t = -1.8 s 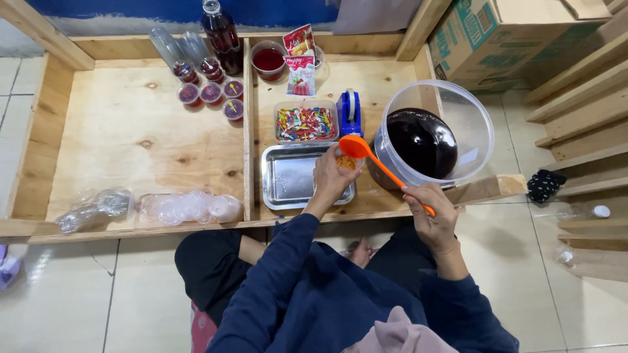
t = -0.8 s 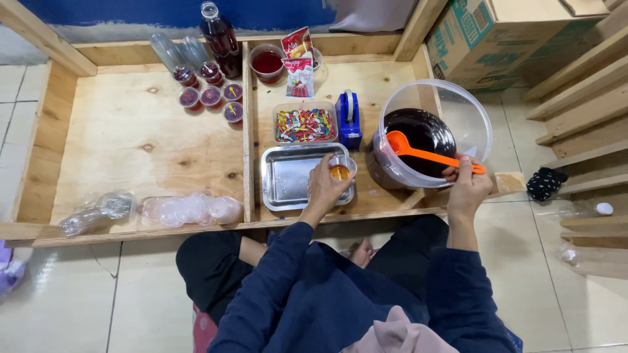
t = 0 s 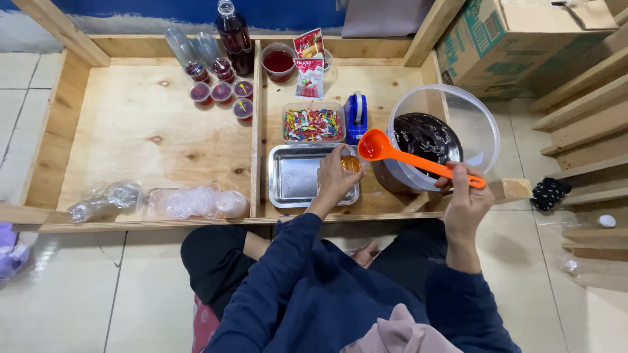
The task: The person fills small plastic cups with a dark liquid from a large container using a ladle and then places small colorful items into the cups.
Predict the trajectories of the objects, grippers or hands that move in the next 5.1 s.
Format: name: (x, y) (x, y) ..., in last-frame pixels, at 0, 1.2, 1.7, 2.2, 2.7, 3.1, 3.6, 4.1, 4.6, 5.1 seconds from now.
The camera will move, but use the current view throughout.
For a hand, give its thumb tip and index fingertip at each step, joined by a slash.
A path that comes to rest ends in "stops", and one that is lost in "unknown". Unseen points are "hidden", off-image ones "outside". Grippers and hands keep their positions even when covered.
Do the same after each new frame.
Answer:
orange plastic ladle: (410, 160) (392, 167) (433, 160) (440, 167) (452, 163) (412, 164) (392, 164) (387, 163) (373, 171) (434, 151)
right hand: (458, 164)/(450, 162) (422, 197)/(418, 193) (454, 170)/(453, 168) (477, 168)/(469, 167) (510, 171)/(494, 177) (459, 166)/(451, 164) (428, 172)/(421, 170) (424, 182)/(417, 179) (395, 211)/(395, 201) (466, 173)/(460, 169)

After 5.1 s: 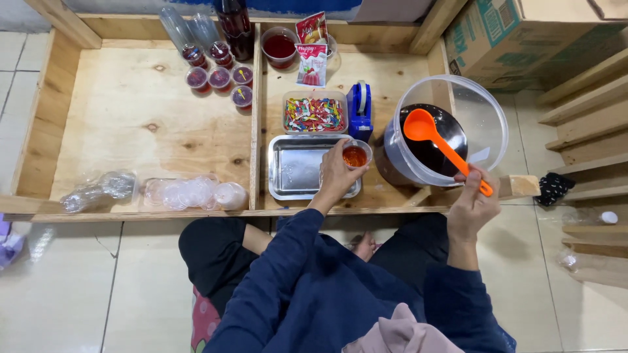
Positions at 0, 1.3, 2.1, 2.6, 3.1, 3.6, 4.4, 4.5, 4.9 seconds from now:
orange plastic ladle: (443, 146) (454, 152) (390, 156) (385, 157) (375, 166) (435, 146) (448, 154) (453, 154) (413, 161)
right hand: (475, 170)/(469, 166) (513, 161)/(494, 164) (427, 167)/(420, 166) (418, 179)/(413, 176) (399, 205)/(400, 198) (480, 176)/(472, 168) (496, 163)/(487, 160) (505, 165)/(494, 162) (460, 175)/(450, 172)

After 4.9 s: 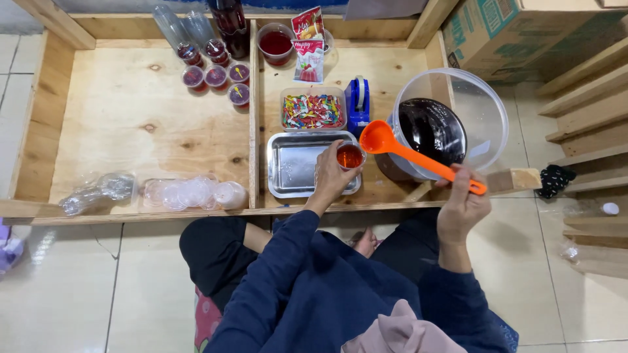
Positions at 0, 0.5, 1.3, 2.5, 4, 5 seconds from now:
orange plastic ladle: (414, 157) (365, 163) (363, 156) (351, 173) stops
small clear plastic cup: (349, 156) (334, 157) (324, 164) (316, 176) (311, 180) (311, 180)
left hand: (363, 170)/(342, 141) (348, 168)/(327, 140) (337, 174)/(314, 150) (325, 188)/(309, 165) (204, 209)/(199, 198) (209, 203)/(197, 200)
right hand: (462, 169)/(452, 166) (390, 200)/(390, 192) (382, 178)/(380, 171) (329, 180)/(330, 170) (231, 212)/(216, 209) (212, 199)/(212, 187)

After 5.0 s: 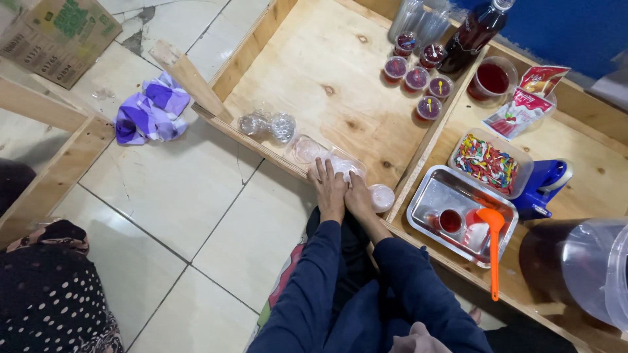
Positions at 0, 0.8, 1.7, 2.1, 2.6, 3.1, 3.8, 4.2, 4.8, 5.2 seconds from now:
left hand: (347, 186)/(339, 176) (344, 181)/(339, 183) (444, 224)/(439, 219) (448, 225)/(444, 216) (448, 228)/(443, 213) (447, 228)/(442, 211) (453, 231)/(446, 210) stops
right hand: (348, 182)/(350, 171) (356, 217)/(353, 204) (467, 237)/(469, 227) (461, 234)/(470, 226) (455, 228)/(462, 217) (447, 227)/(460, 216) (450, 228)/(464, 218) (454, 229)/(465, 219) (453, 230)/(464, 217) (449, 228)/(460, 215)

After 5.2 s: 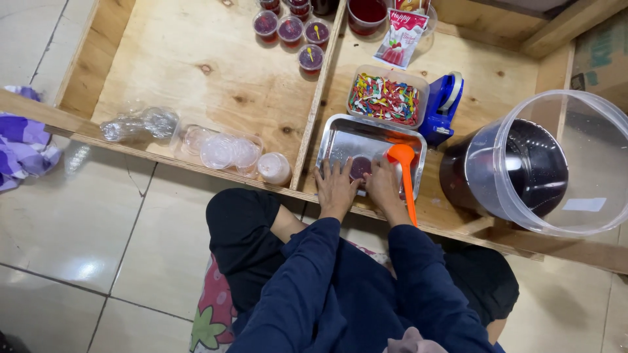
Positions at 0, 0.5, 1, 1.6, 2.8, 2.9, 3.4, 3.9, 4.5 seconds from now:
right hand: (365, 175)/(372, 159) (365, 175)/(366, 155) (364, 176)/(365, 156) (361, 179)/(358, 155) (367, 186)/(367, 156) (365, 186)/(367, 156) (363, 185)/(366, 156) (359, 185)/(370, 157) (361, 187)/(359, 157)

